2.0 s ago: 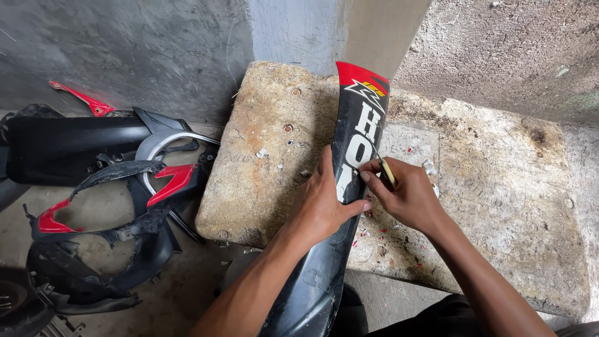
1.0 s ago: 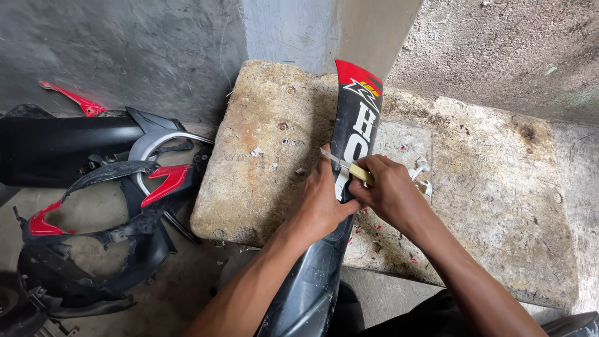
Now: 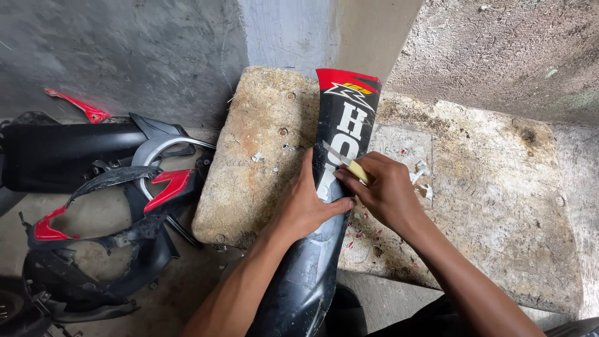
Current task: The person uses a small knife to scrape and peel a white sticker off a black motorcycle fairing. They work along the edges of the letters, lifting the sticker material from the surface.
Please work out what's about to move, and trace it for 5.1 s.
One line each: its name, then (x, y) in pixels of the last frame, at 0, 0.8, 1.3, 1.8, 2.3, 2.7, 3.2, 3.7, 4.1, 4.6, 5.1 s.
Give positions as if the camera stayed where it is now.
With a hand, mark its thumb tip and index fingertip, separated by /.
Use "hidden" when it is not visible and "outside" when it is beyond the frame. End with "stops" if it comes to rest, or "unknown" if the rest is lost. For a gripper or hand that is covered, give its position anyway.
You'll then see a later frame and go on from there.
black motorcycle fairing with red tip and white lettering: (328, 208) (328, 205) (326, 207) (326, 208) (326, 207) (326, 211) (327, 211) (328, 212) (330, 217) (332, 219) (328, 214)
small yellow utility knife: (358, 172) (380, 189) hidden hidden hidden hidden hidden hidden (401, 220) stops
left hand: (362, 204)/(321, 149) (352, 197)/(321, 141) (350, 203)/(322, 143) (346, 203)/(324, 142) (349, 201)/(323, 143) (348, 202)/(324, 143) (346, 205)/(324, 145) (346, 206)/(329, 144) (352, 208)/(327, 146) (350, 209)/(331, 146) (362, 217)/(326, 145)
right hand: (342, 178)/(348, 179) (385, 187)/(390, 168) (348, 178)/(345, 171) (349, 190)/(349, 172) (349, 172)/(347, 168) (344, 177)/(343, 167) (343, 175)/(345, 169) (347, 172)/(350, 166) (361, 166)/(360, 171) (347, 173)/(348, 172) (410, 171)/(410, 133)

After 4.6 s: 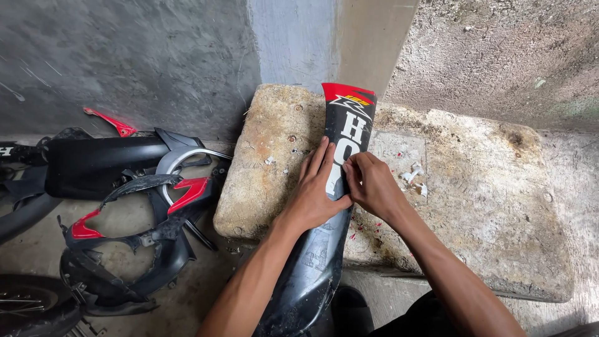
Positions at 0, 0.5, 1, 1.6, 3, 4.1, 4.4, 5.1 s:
small yellow utility knife: (393, 205) (393, 205) (390, 200) (404, 165) (370, 179) (369, 179) (370, 179) (386, 174)
left hand: (349, 197)/(331, 145) (359, 201)/(328, 144) (358, 189)/(325, 144) (360, 179)/(326, 144) (363, 174)/(324, 145) (366, 174)/(324, 142) (363, 169)/(325, 143) (358, 206)/(321, 145)
right hand: (346, 168)/(347, 168) (400, 164)/(398, 133) (384, 199)/(386, 189) (401, 177)/(407, 169) (369, 182)/(366, 180) (373, 181)/(366, 174) (371, 182)/(364, 176) (383, 172)/(378, 169)

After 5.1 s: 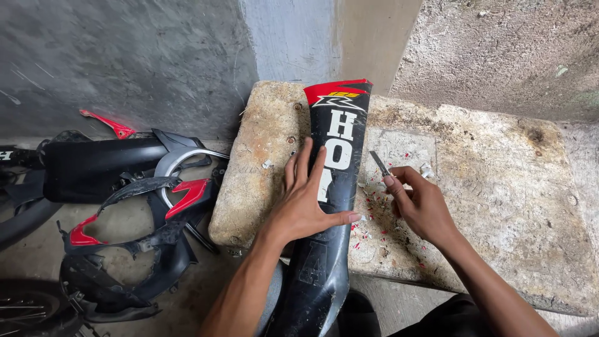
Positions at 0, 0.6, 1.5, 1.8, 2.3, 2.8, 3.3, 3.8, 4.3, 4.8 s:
black motorcycle fairing with red tip and white lettering: (330, 208) (329, 208) (337, 212) (350, 217) (355, 217) (347, 214) (339, 218) (336, 217) (336, 214) (334, 213)
small yellow utility knife: (391, 182) (392, 197) (394, 186) (381, 200) (382, 203) (377, 198) (380, 200) (376, 197) (375, 196) (384, 199)
left hand: (359, 219)/(320, 151) (345, 216)/(305, 167) (352, 216)/(322, 166) (371, 192)/(362, 166) (361, 185)/(359, 182) (364, 249)/(331, 205) (347, 249)/(315, 196) (356, 237)/(321, 192) (350, 234)/(313, 179) (351, 223)/(316, 178)
right hand: (388, 179)/(383, 176) (369, 197)/(368, 194) (367, 195)/(377, 186) (358, 210)/(362, 204) (360, 206)/(359, 199) (349, 205)/(357, 196) (338, 205)/(364, 194) (338, 202)/(359, 195) (341, 196)/(362, 195) (368, 192)/(365, 195)

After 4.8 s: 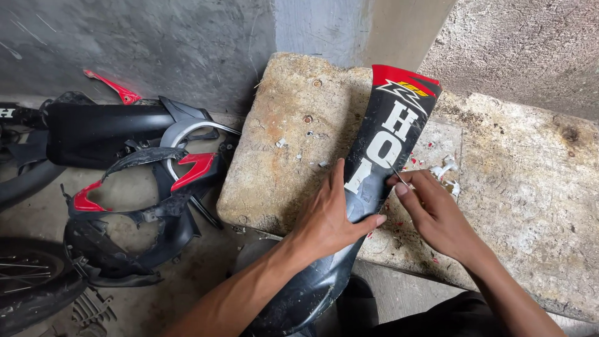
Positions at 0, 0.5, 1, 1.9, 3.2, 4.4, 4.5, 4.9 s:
small yellow utility knife: (414, 192) (393, 206) stops
left hand: (377, 217)/(339, 163) (384, 204)/(343, 164) (368, 201)/(346, 178) (366, 196)/(345, 179) (368, 195)/(343, 186) stops
right hand: (398, 184)/(391, 185) (386, 212)/(383, 206) (383, 208)/(379, 206) (380, 205)/(379, 202) (378, 208)/(377, 206) (374, 207)/(372, 204) stops

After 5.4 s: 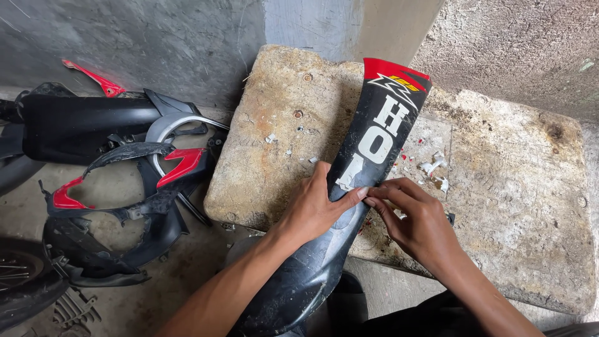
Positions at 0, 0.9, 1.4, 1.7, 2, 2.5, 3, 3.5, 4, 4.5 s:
small yellow utility knife: (387, 198) (385, 188) (373, 190) (394, 173) (458, 169) (393, 192) (385, 201) stops
left hand: (365, 190)/(339, 183) (370, 208)/(340, 182) (366, 209)/(337, 182) (368, 207)/(338, 181) (366, 212)/(335, 176) (366, 207)/(337, 176) (360, 197)/(337, 179) (358, 193)/(335, 181) stops
right hand: (374, 200)/(370, 199) (359, 191)/(358, 178) (361, 193)/(356, 182) (369, 167)/(366, 168) (422, 171)/(437, 164) (386, 197)/(386, 187) (378, 207)/(371, 199) (374, 202)/(366, 195) stops

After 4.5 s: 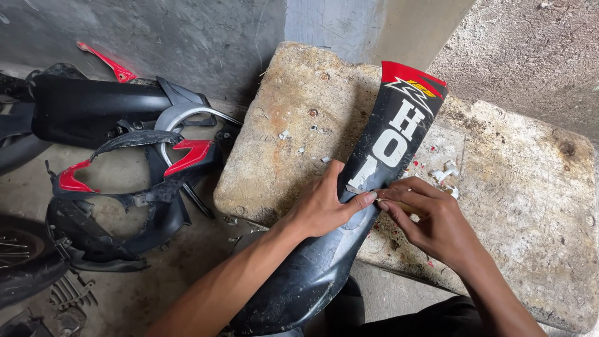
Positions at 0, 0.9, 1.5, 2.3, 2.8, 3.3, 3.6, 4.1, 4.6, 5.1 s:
small yellow utility knife: (395, 203) (392, 204) (391, 205) (388, 209) (389, 209) (387, 211) (387, 211) (386, 211) (378, 218) (375, 228)
left hand: (372, 194)/(350, 183) (367, 193)/(347, 183) (369, 191)/(349, 185) (369, 191)/(345, 179) (367, 195)/(346, 171) (369, 194)/(347, 181) (366, 193)/(345, 170) (366, 192)/(347, 177) (367, 195)/(348, 182) (367, 198)/(349, 187)
right hand: (385, 206)/(378, 198) (383, 208)/(375, 200) (380, 207)/(372, 199) (375, 210)/(371, 196) (381, 212)/(373, 201) (377, 213)/(373, 201) (377, 214)/(372, 200) (377, 213)/(373, 201) (366, 217)/(368, 204) (360, 219)/(365, 209)

